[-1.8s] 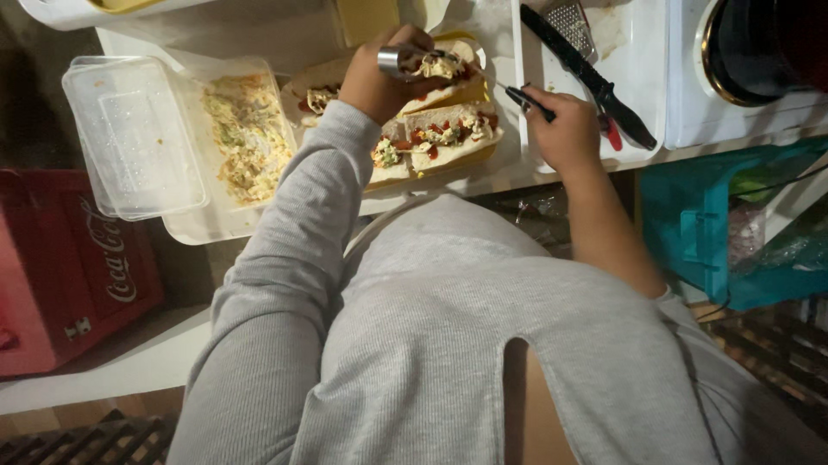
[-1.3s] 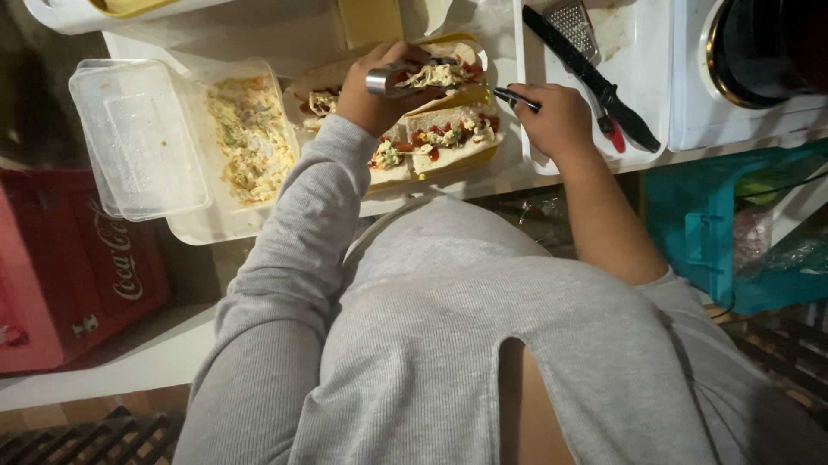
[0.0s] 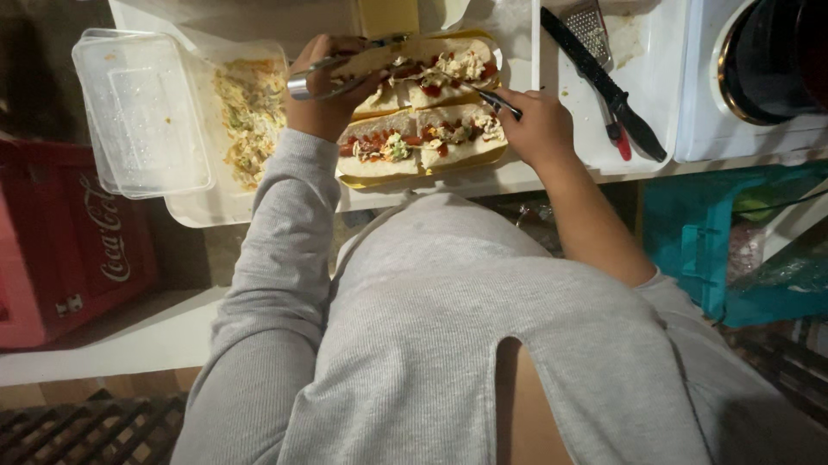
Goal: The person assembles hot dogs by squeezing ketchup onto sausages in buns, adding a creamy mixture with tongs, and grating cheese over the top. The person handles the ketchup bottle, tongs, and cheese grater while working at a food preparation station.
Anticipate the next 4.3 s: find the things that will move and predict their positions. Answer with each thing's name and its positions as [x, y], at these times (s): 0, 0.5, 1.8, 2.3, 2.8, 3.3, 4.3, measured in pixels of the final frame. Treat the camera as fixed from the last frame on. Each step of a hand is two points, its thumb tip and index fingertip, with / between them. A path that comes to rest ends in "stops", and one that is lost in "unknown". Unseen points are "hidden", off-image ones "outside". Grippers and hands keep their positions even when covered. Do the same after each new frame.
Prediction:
metal tongs: [343, 67] [431, 78] [352, 97] [347, 97] [346, 93] [356, 89] [572, 101]
small black-handled knife: [481, 94] [531, 94] [462, 101] [456, 99] [462, 98] [467, 97] [512, 72]
left hand: [383, 75]/[356, 50] [458, 95]/[444, 64] [388, 101]/[366, 81] [383, 99]/[358, 77] [379, 97]/[356, 76] [391, 95]/[367, 73] [560, 156]/[576, 152]
right hand: [501, 111]/[500, 93] [544, 110]/[545, 90] [484, 115]/[479, 93] [479, 114]/[475, 93] [484, 114]/[481, 92] [487, 113]/[485, 92] [580, 154]/[592, 126]

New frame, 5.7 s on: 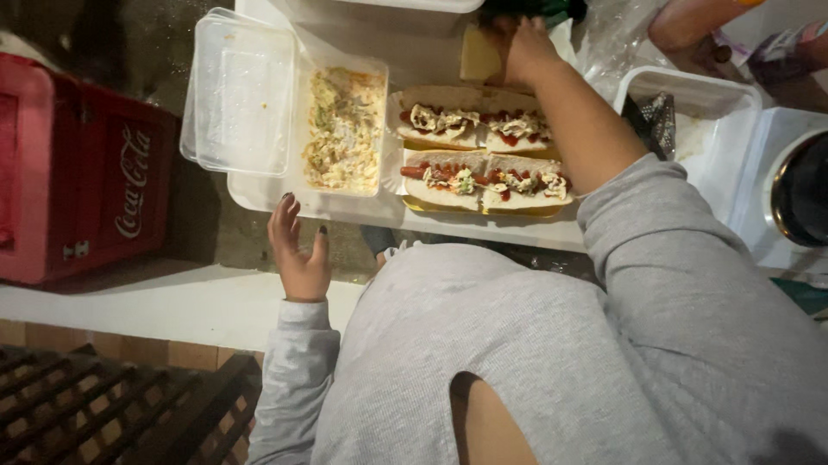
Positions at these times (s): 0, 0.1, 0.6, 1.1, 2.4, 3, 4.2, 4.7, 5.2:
yellow cheese slice: [483, 54] [483, 54] [483, 54] [489, 56] [467, 76] [426, 107] [498, 157] [545, 180] [570, 231]
metal hand grater: [659, 127] [659, 127] [659, 127] [659, 127] [659, 127] [659, 127] [755, 194] [806, 247] [651, 161]
thin clear plastic cheese wrapper: hidden hidden hidden hidden [519, 118] [541, 11] [555, 39] stops
left hand: [322, 233]/[288, 198] [322, 230]/[286, 194] [329, 216]/[300, 177] [431, 155]/[431, 119] [482, 73]/[491, 62] [483, 119]/[488, 93] [602, 209]/[624, 185] [634, 210]/[651, 209] [643, 238]/[657, 243]
right hand: [492, 87]/[491, 29] [493, 86]/[488, 29] [505, 51]/[512, 29] [514, 50]/[515, 42] [576, 113]/[584, 108] [594, 78]/[612, 32] [738, 249]/[758, 239] [787, 306]/[793, 295] [657, 260]/[642, 229]

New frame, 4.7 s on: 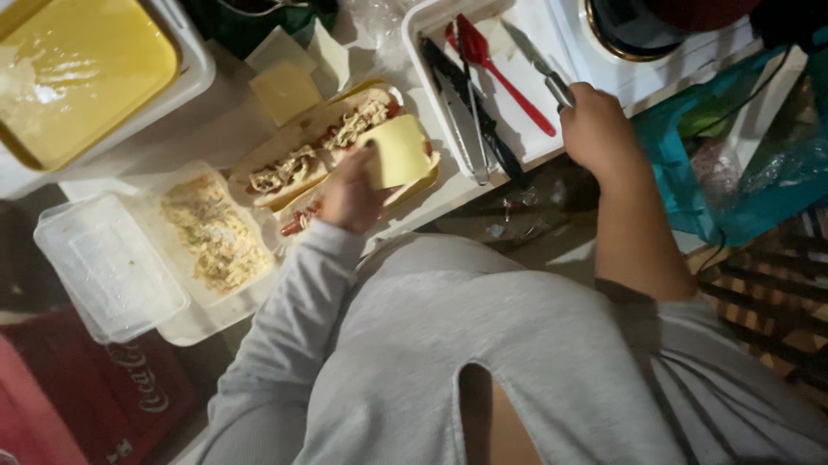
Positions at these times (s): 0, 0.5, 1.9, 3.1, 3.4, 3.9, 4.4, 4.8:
yellow cheese slice: [395, 151] [417, 185] [361, 200] [356, 172] [339, 172] [344, 173] [350, 167] [320, 160]
metal hand grater: [538, 62] [381, 92] [283, 208] [391, 169] [389, 156] [392, 158] [390, 166] [382, 166]
left hand: [371, 149]/[388, 136] [394, 164]/[413, 156] [264, 299]/[242, 275] [339, 232]/[339, 230] [341, 229]/[341, 218] [345, 232]/[343, 219] [344, 228]/[343, 223] [330, 225]/[333, 220]
right hand: [565, 113]/[567, 101] [432, 166]/[408, 152] [357, 197]/[331, 182] [348, 170]/[353, 166] [335, 169]/[340, 158] [335, 163]/[342, 159] [342, 165]/[346, 158] [334, 169]/[317, 156]

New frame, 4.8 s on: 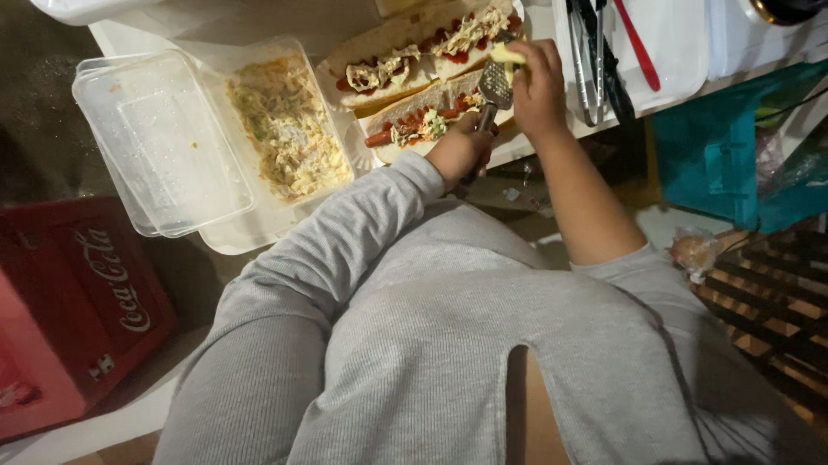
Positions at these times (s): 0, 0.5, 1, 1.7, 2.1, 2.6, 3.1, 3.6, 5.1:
yellow cheese slice: [507, 56] [503, 74] [493, 78] [498, 90] [496, 89] [494, 88] hidden hidden hidden
metal hand grater: [495, 85] [497, 80] [494, 81] [491, 95] [489, 101] [486, 97] [490, 89] [492, 89] [497, 94]
left hand: [491, 135]/[492, 131] [491, 138]/[492, 132] [489, 139]/[490, 137] [486, 146]/[487, 144] [487, 145]/[489, 145] [484, 144]/[487, 141] [485, 145]/[488, 142] [485, 145]/[488, 141] [484, 145]/[485, 149]
right hand: [518, 71]/[509, 50] [506, 84]/[505, 64] [502, 98]/[489, 79] [504, 105]/[486, 79] [493, 116]/[481, 92] [493, 96]/[488, 75] [503, 119]/[487, 92] [498, 106]/[482, 82] [510, 112]/[485, 93]

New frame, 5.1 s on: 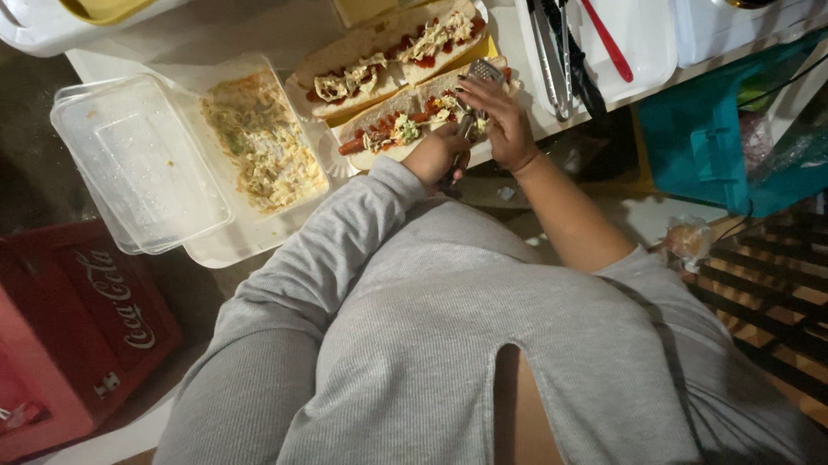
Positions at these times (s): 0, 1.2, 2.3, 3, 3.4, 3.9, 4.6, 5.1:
metal hand grater: [475, 93] [477, 102] [466, 78] [459, 93] [458, 91] [460, 91] [471, 78] [463, 89]
left hand: [466, 144]/[468, 148] [467, 133]/[463, 143] [451, 105]/[461, 114] [445, 104]/[450, 116] [446, 102]/[448, 117] [451, 95]/[446, 110] [461, 90]/[454, 100] [456, 94]/[453, 108]
right hand: [488, 110]/[460, 94] [496, 95]/[476, 74] [484, 97]/[466, 73] [471, 106]/[454, 79] [480, 93]/[465, 67] [477, 88]/[461, 63] [484, 83]/[471, 59] [482, 87]/[465, 65]

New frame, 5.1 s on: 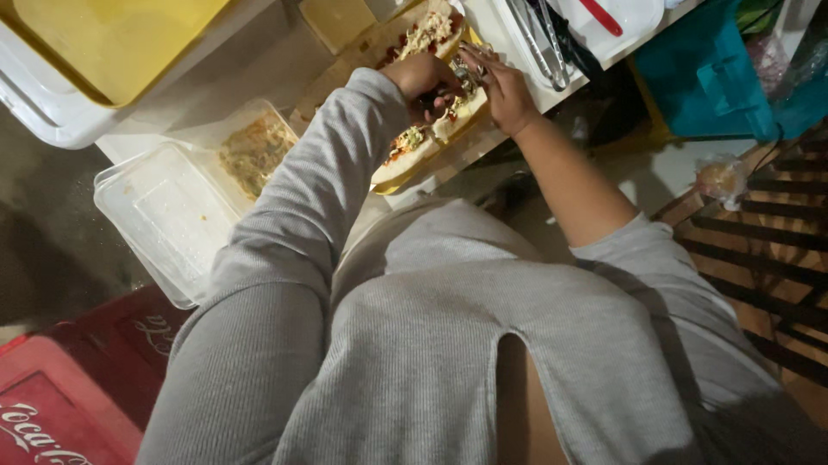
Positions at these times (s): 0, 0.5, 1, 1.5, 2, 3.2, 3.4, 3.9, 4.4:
left hand: [458, 80]/[458, 94] [459, 81]/[455, 96] [467, 82]/[460, 91] [466, 82]/[460, 96] [459, 88]/[459, 104] [462, 87]/[462, 104] [466, 87]/[463, 103] [455, 98]/[446, 118] [453, 99]/[465, 111]
right hand: [483, 66]/[462, 49] [476, 73]/[463, 48] [490, 72]/[465, 55] [492, 65]/[473, 50] [487, 71]/[469, 47] [488, 67]/[466, 49] [486, 76]/[461, 58] [474, 86]/[451, 65] [489, 65]/[470, 44]

